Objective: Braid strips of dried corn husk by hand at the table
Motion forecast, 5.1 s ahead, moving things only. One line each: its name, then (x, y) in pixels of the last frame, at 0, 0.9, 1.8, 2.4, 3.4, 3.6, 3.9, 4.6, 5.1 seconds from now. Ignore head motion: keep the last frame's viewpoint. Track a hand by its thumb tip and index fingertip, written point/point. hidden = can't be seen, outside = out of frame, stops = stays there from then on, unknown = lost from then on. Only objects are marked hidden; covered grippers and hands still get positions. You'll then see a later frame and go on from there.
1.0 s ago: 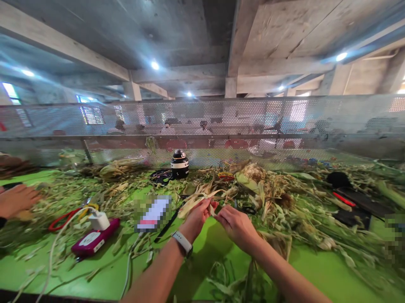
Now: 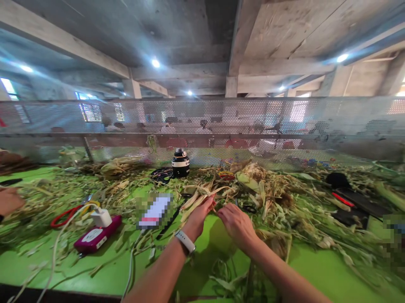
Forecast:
braid of dried corn husk strips: (209, 199) (223, 202) (221, 202) (222, 201) (215, 201) (215, 203) (223, 212) (227, 202) (217, 199)
left hand: (215, 198)/(214, 199) (225, 207)/(224, 206) (218, 211)/(218, 210) (225, 207)/(221, 199) (218, 204)/(215, 197) (219, 210)/(218, 208) (227, 222)/(228, 224) (229, 207)/(227, 204) (218, 199)/(215, 199)
right hand: (220, 213)/(218, 217) (231, 201)/(231, 207) (231, 202)/(230, 209) (230, 202)/(231, 199) (230, 212)/(228, 214) (228, 210)/(227, 212) (228, 206)/(226, 209) (232, 203)/(230, 206) (222, 209)/(225, 204)

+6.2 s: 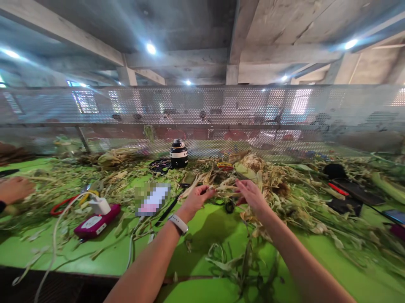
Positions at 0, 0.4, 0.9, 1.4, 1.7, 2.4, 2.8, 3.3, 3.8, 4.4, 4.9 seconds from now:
braid of dried corn husk strips: (220, 189) (219, 185) (220, 190) (221, 192) (221, 191) (222, 193) (222, 193) (223, 195) (228, 208) (230, 217) (233, 220)
left hand: (219, 192)/(218, 193) (215, 189)/(213, 191) (221, 194)/(219, 196) (225, 197)/(223, 198) (226, 198)/(223, 200) (226, 199)/(221, 199) (225, 198)/(222, 199) (229, 201)/(222, 206) (234, 214)/(231, 214) (226, 223)/(224, 224) (228, 222)/(237, 233)
right hand: (233, 183)/(235, 187) (238, 183)/(238, 172) (223, 192)/(220, 184) (225, 197)/(221, 184) (225, 199)/(218, 186) (228, 196)/(226, 179) (229, 197)/(224, 186) (225, 196)/(226, 188) (224, 198)/(224, 201) (220, 209)/(234, 215) (228, 185)/(235, 196)

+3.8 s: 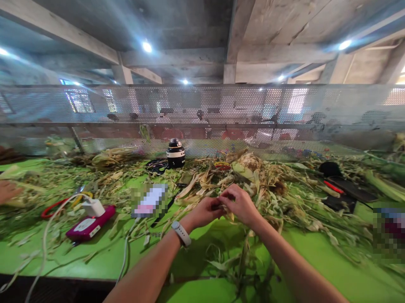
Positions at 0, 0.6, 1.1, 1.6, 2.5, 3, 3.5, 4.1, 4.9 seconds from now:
braid of dried corn husk strips: (225, 208) (227, 217) (230, 219) (230, 212) (225, 199) (216, 189) (211, 184) (208, 187) (212, 191)
left hand: (230, 214)/(228, 214) (223, 223)/(221, 224) (225, 222)/(234, 232) (231, 219)/(233, 225) (228, 201)/(220, 213) (224, 195)/(221, 198) (215, 188)/(217, 187) (215, 185)/(217, 185) (220, 190)/(216, 197)
right hand: (220, 198)/(221, 200) (217, 209)/(231, 215) (225, 185)/(232, 196) (222, 191)/(228, 202) (229, 185)/(230, 194) (224, 189)/(229, 199) (234, 181)/(235, 187) (212, 207)/(216, 214) (221, 190)/(225, 204)

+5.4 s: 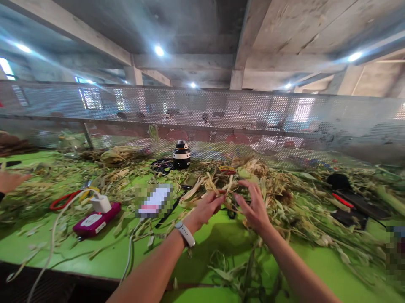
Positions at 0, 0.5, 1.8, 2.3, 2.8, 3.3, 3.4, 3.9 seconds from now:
braid of dried corn husk strips: (223, 194) (229, 208) (226, 204) (219, 193) stops
left hand: (228, 198)/(227, 197) (237, 212)/(227, 223) (235, 207)/(226, 212) (224, 195)/(226, 200) (223, 195)/(227, 193) (225, 197)/(227, 193) (224, 195)/(225, 191) (224, 196)/(224, 199)
right hand: (236, 195)/(235, 187) (225, 198)/(226, 204) (229, 194)/(232, 200) (243, 188)/(240, 185) (219, 206)/(219, 207) (219, 207)/(221, 213) (219, 208)/(222, 215) (230, 198)/(227, 200)

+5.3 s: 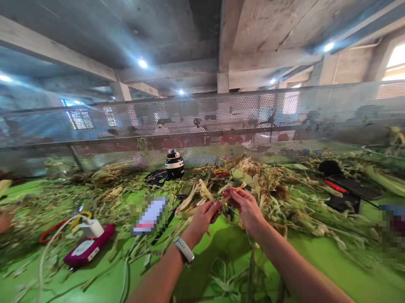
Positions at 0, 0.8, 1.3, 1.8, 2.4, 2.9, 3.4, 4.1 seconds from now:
braid of dried corn husk strips: (217, 202) (226, 212) (220, 205) (210, 196) (204, 198) (217, 199) (216, 199) (213, 199)
left hand: (221, 202)/(217, 213) (231, 216)/(224, 230) (223, 207)/(218, 214) (212, 197)/(214, 198) (208, 195)/(206, 195) (220, 210)/(221, 203) unknown
right hand: (231, 191)/(229, 192) (219, 204)/(220, 209) (227, 190)/(232, 207) (233, 189)/(234, 199) (213, 214)/(214, 222) (224, 199)/(224, 202) (222, 201)/(223, 204) (221, 207)/(222, 211)

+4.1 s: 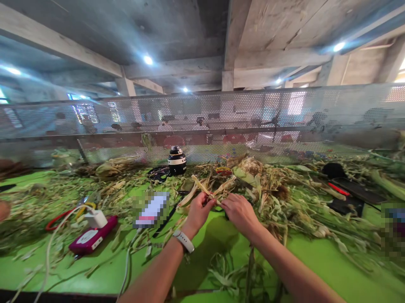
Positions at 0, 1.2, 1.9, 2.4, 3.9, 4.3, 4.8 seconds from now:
left hand: (217, 199)/(214, 197) (221, 203)/(220, 198) (214, 195)/(211, 194) (221, 204)/(219, 206) (222, 201)/(220, 201) (222, 203)/(221, 201) (224, 205)/(222, 203)
right hand: (222, 204)/(222, 209) (220, 198)/(225, 202) (221, 205)/(219, 206) (225, 198)/(224, 201) (222, 198)/(224, 195) stops

